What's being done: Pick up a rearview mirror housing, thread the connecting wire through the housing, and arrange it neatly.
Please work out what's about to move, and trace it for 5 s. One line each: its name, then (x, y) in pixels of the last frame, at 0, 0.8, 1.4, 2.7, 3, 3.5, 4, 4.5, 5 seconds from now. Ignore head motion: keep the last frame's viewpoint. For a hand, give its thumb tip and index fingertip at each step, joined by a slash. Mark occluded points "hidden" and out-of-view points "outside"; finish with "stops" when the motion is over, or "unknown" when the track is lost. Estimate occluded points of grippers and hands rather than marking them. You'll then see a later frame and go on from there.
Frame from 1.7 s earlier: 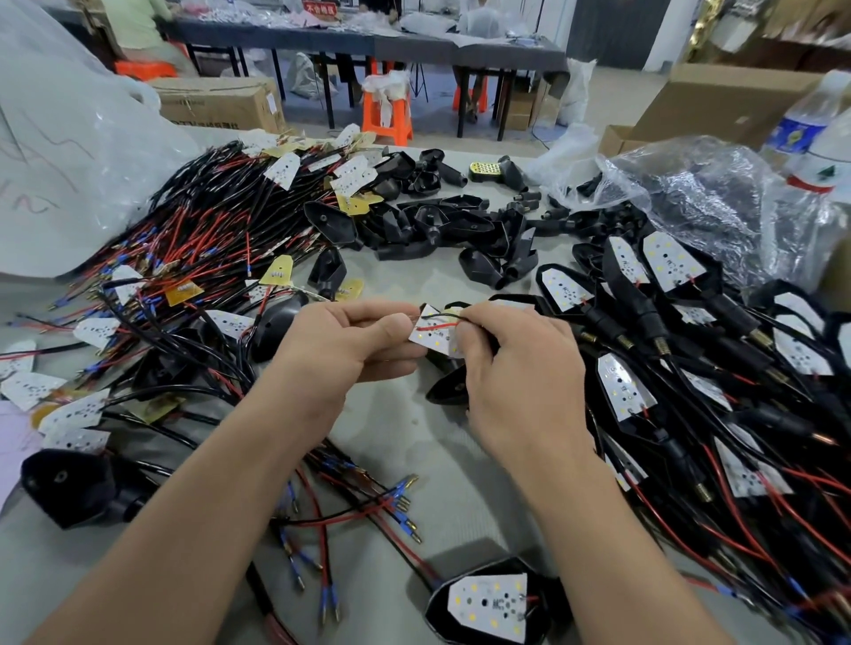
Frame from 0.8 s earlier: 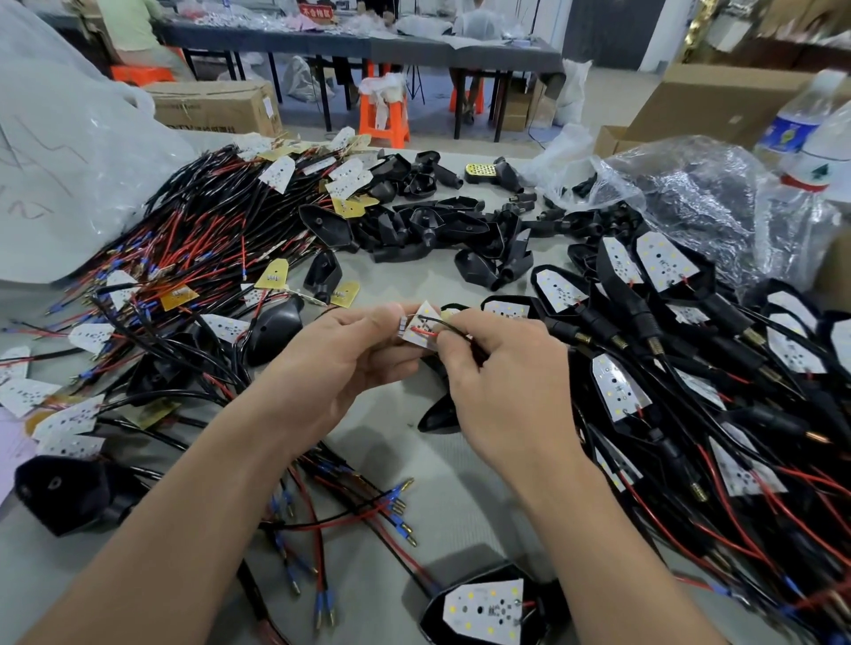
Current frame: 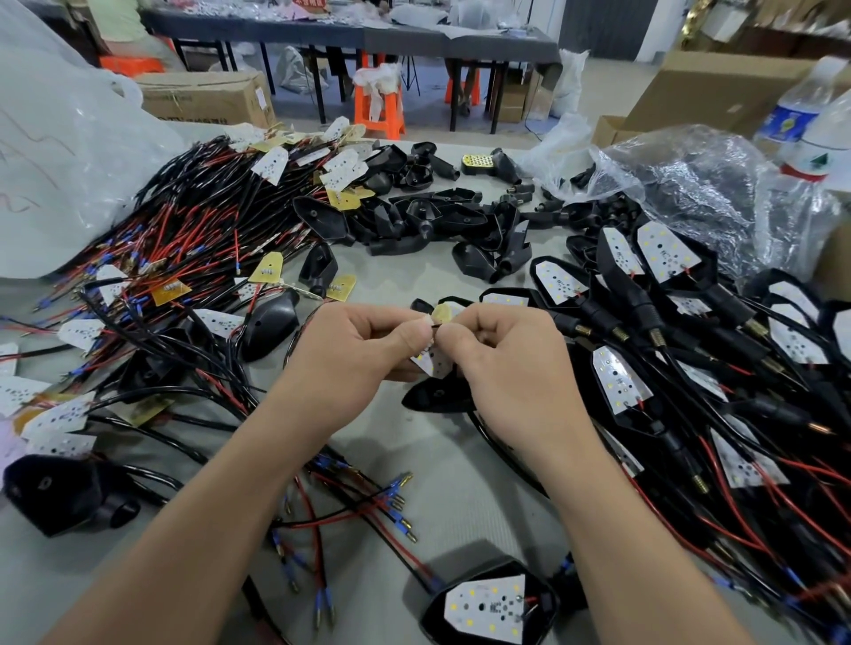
black mirror housing: (436, 395) (427, 388) (426, 356) (353, 307) (386, 325) (370, 325) (390, 322) (372, 286) (336, 334)
LED board with red and black wire: (436, 339) (428, 317) (434, 336) (413, 330) (408, 341) (383, 336) (410, 317) (383, 242) (431, 211)
left hand: (423, 325)/(442, 324) (426, 320)/(427, 287) (403, 344)/(436, 312) (326, 285)/(340, 267) (368, 302)/(389, 282) (358, 301)/(387, 295) (366, 274)/(410, 289) (364, 261)/(402, 264) (333, 310)/(398, 345)
right hand: (440, 329)/(443, 360) (432, 334)/(415, 313) (468, 333)/(429, 324) (465, 315)/(460, 325) (378, 345)/(421, 354) (437, 362)/(415, 336) (407, 305)/(421, 357) (382, 172)/(374, 229) (452, 86)/(450, 84)

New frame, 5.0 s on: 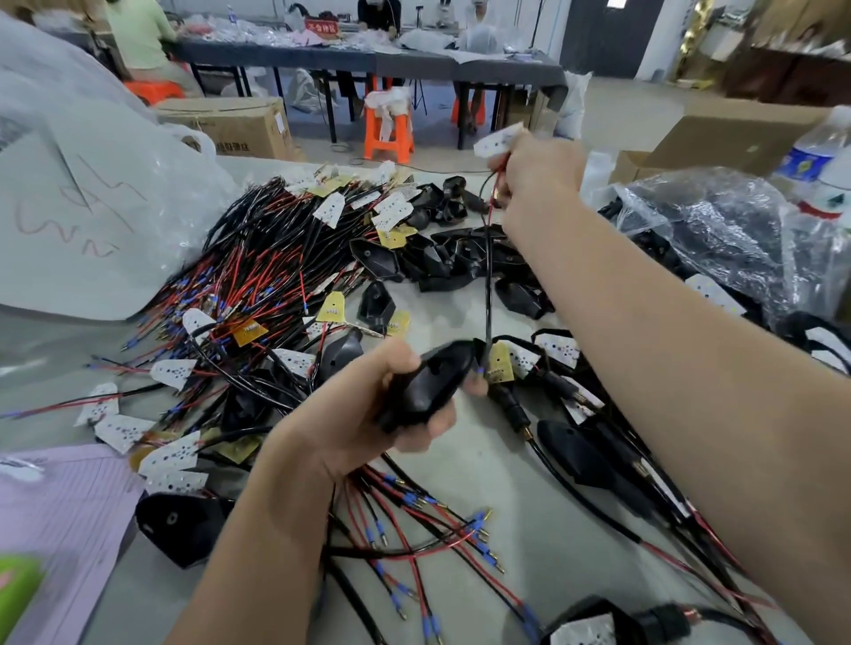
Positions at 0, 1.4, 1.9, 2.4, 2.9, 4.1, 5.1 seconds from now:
black mirror housing: (428, 383) (445, 356) (468, 378) (480, 379) (469, 339) (487, 355) (533, 319)
LED board with red and black wire: (488, 259) (535, 301) (560, 328) (549, 344) (538, 327) (565, 325) (486, 363)
left hand: (428, 363)/(482, 392) (443, 345)/(466, 348) (460, 362)/(490, 358) (469, 353)/(492, 368) (446, 323)/(470, 337) (453, 367)/(468, 343) (437, 393)/(459, 368)
right hand: (512, 152)/(513, 153) (560, 269)/(555, 266) (583, 305)/(579, 302) (572, 309)/(568, 311) (560, 312)/(562, 316) (506, 336)/(497, 328) (502, 343)/(518, 327)

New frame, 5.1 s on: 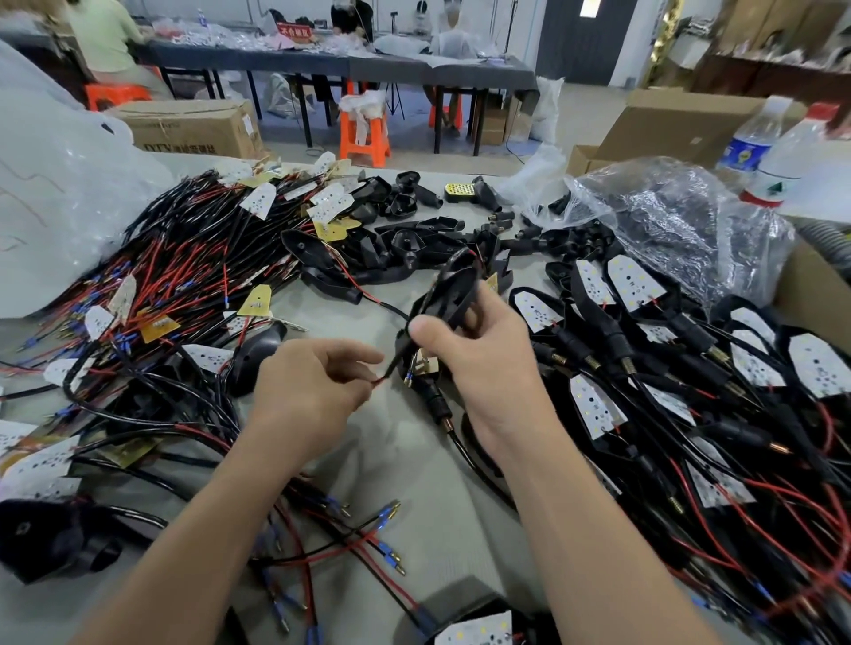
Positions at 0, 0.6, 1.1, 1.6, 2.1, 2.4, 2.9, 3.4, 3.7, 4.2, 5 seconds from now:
black mirror housing: (445, 303) (493, 284) (398, 355) (291, 295) (299, 327) (366, 378) (371, 486) (322, 505) (332, 504) (337, 510) (356, 518)
LED board with red and black wire: (403, 352) (504, 433) (444, 488) (411, 338) (434, 296) (474, 339) (465, 455) (392, 435) (404, 430) (410, 426) (448, 420)
left hand: (358, 387)/(379, 360) (397, 456)/(417, 456) (385, 358)/(408, 333) (271, 296)/(282, 292) (299, 328)/(295, 322) (377, 409)/(366, 366) (378, 325)/(399, 334) (243, 289)/(262, 296) (289, 291)/(308, 284) (260, 289)/(277, 290) (366, 332)/(378, 321)
right hand: (414, 329)/(429, 312) (512, 265)/(468, 285) (402, 323)/(388, 358) (412, 374)/(391, 362) (551, 262)/(487, 245) (499, 290)/(480, 284) (395, 331)/(392, 372) (345, 399)/(367, 442) (357, 397)/(366, 424) (371, 396)/(381, 428) (555, 271)/(571, 267)

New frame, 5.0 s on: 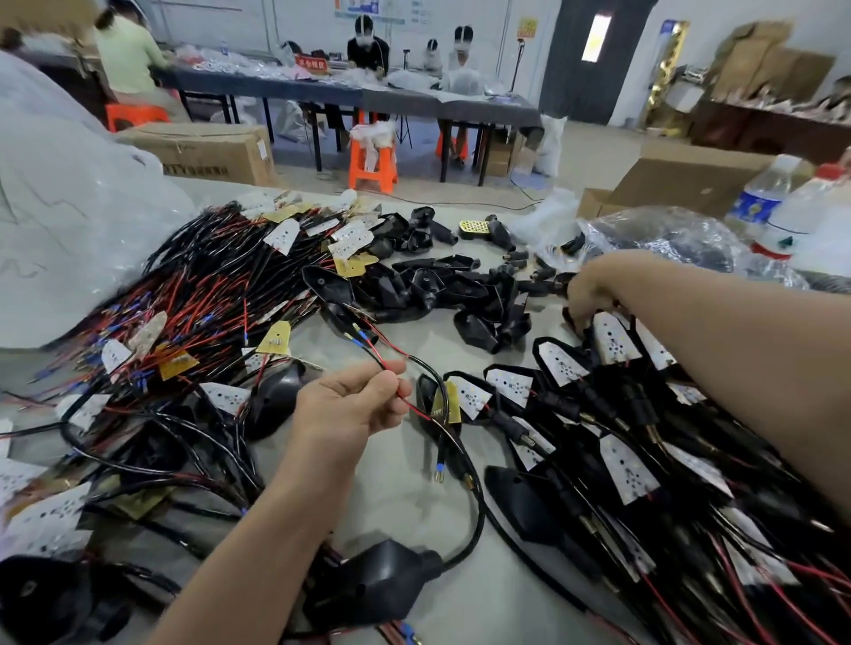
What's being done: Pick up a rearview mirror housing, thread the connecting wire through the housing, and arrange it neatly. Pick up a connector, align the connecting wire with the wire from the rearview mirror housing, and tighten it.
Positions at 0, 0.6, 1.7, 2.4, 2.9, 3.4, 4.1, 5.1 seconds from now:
black mirror housing: (375, 582) (373, 584) (371, 584) (375, 612) (377, 617) (376, 624) outside outside
LED board with red and black wire: (472, 476) (479, 481) (481, 483) (489, 529) (499, 535) (503, 531) (466, 528) (469, 527)
black connector stem with brass thread: hidden hidden hidden (501, 279) (457, 373) (470, 376) (464, 382) (458, 387)
left hand: (389, 379)/(403, 369) (399, 381)/(413, 377) (400, 386)/(414, 383) (421, 403)/(439, 409) (422, 421)/(417, 421) (422, 388)/(436, 413) (430, 421)/(430, 436) (430, 420)/(435, 385)
right hand: (575, 318)/(589, 313) (595, 309)/(610, 324) (639, 329)/(645, 330) (528, 299)/(480, 251) (451, 381)/(457, 353) (474, 368)/(482, 354) (463, 384)/(469, 359) (454, 401)/(460, 373)

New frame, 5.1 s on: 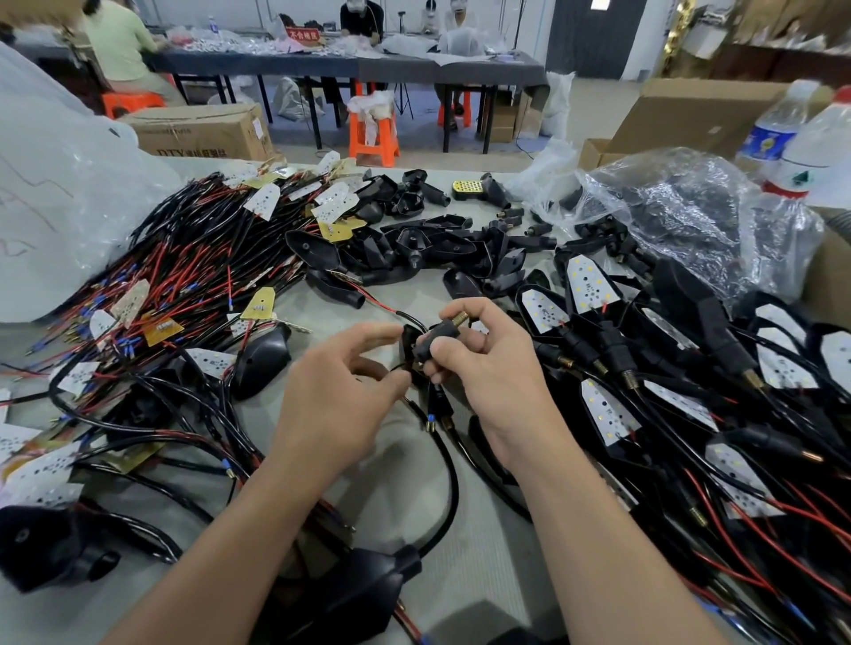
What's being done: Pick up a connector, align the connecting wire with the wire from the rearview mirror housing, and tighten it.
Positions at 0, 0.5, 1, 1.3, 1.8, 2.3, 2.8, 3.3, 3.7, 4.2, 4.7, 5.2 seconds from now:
black mirror housing: (359, 589) (363, 589) (362, 592) (364, 591) (365, 598) (357, 612) (359, 614) (358, 613) (360, 613) (357, 615) (359, 616) (361, 609)
LED board with red and black wire: (451, 472) (455, 470) (448, 469) (442, 462) (427, 461) (428, 464) (429, 462) (428, 461) (423, 461) (427, 464) stops
left hand: (412, 372)/(412, 335) (417, 375)/(410, 358) (408, 369)/(412, 352) (404, 358)/(406, 345) (356, 328)/(378, 325) (382, 379)/(368, 386) (383, 345)/(379, 363) (387, 340)/(379, 353) (381, 338)/(375, 346) (390, 354)/(384, 349) (398, 361)/(398, 357) (397, 363)/(399, 353)
right hand: (435, 351)/(438, 322) (431, 353)/(432, 327) (426, 359)/(422, 336) (435, 338)/(424, 333) (454, 321)/(418, 339) (470, 317)/(433, 332) (472, 317)/(437, 334) (476, 312)/(441, 327) (466, 313)/(437, 330) (465, 311)/(437, 328) (452, 316)/(426, 332) (448, 316)/(425, 335)

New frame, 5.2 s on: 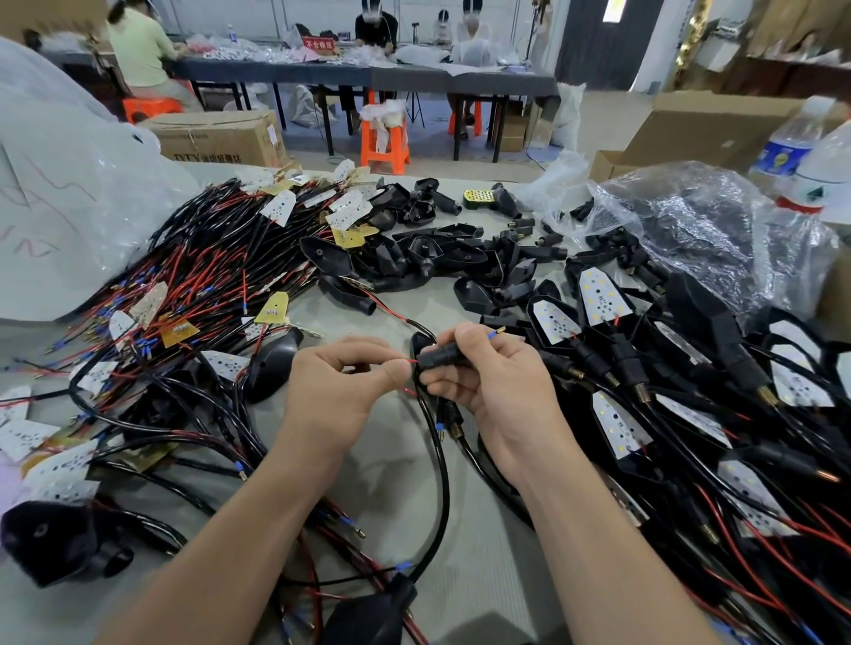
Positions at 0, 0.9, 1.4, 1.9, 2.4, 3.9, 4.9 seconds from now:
black mirror housing: (368, 616) (369, 616) (369, 618) (366, 623) (358, 639) (363, 445) (372, 386)
LED board with red and black wire: (443, 472) (442, 471) (431, 475) (405, 477) (399, 484) (483, 309) (529, 331)
black connector stem with brass thread: (441, 355) (446, 354) (446, 354) (443, 357) (445, 368) (418, 363) (438, 371)
left hand: (408, 371)/(411, 361) (424, 361)/(420, 352) (421, 365)/(418, 360) (419, 369)/(433, 363) (426, 393)/(433, 398) (408, 367)/(423, 410) (437, 408)/(411, 370)
right hand: (459, 325)/(437, 344) (463, 324)/(437, 345) (467, 320)/(437, 343) (458, 322)/(436, 349) (458, 326)/(435, 354) (425, 350)/(411, 349) (453, 320)/(478, 370)

